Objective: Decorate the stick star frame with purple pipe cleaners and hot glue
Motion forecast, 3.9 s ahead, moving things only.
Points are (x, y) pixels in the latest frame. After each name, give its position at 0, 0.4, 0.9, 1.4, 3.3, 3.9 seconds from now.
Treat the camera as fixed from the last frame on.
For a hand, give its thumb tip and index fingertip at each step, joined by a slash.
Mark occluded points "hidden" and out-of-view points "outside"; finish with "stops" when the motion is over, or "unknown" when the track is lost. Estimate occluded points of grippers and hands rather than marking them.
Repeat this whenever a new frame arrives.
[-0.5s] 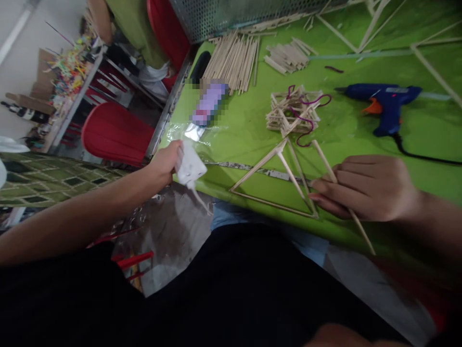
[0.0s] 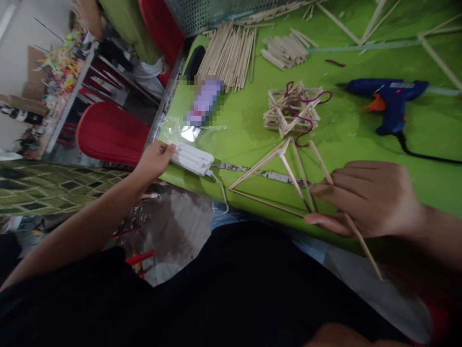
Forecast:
pyramid stick frame: (276, 177) (277, 173) (281, 173) (282, 173) (312, 122) (308, 127)
long wooden stick: (346, 209) (337, 215) (356, 211) (375, 182) (366, 149) (398, 125)
stick star with purple pipe cleaners: (292, 110) (292, 110) (292, 110) (292, 110) (299, 98) (303, 113)
left hand: (178, 146)/(171, 153) (191, 101)/(181, 111) (260, 81)/(255, 103) (271, 130)/(284, 50) (285, 125)/(290, 63) (281, 125)/(288, 90)
right hand: (299, 210)/(316, 198) (302, 195)/(311, 202) (307, 196)/(318, 201) (320, 177)/(330, 177) (318, 142)/(328, 141) (349, 119)/(348, 122)

